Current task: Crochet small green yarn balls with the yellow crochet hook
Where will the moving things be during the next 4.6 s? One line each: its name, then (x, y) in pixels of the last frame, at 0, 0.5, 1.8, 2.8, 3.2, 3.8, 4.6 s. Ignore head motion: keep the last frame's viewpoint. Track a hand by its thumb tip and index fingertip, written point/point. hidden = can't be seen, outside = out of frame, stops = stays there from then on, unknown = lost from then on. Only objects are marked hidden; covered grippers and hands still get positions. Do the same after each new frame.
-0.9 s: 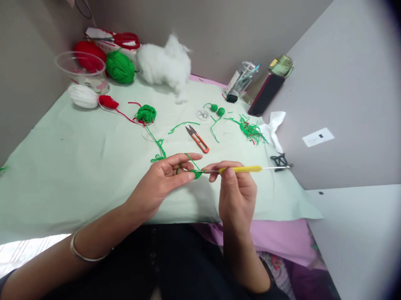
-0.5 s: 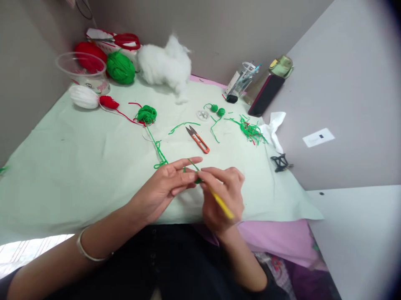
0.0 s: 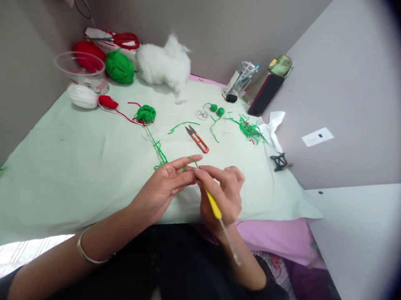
yellow crochet hook: (214, 206) (242, 175) (242, 178) (243, 171) (250, 185) (243, 171) (247, 179)
right hand: (206, 178)/(197, 173) (218, 169)/(209, 167) (221, 171)/(209, 168) (228, 170)/(215, 170) (227, 179)/(214, 173) (228, 170)/(217, 170) (228, 175)/(215, 172)

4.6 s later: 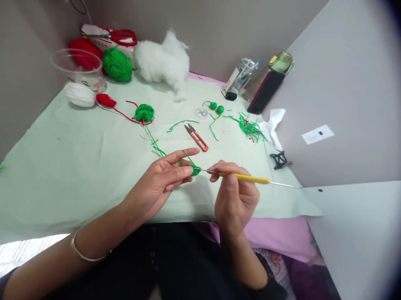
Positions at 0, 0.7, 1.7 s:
right hand: (227, 174)/(214, 170) (218, 168)/(208, 166) (226, 171)/(213, 169)

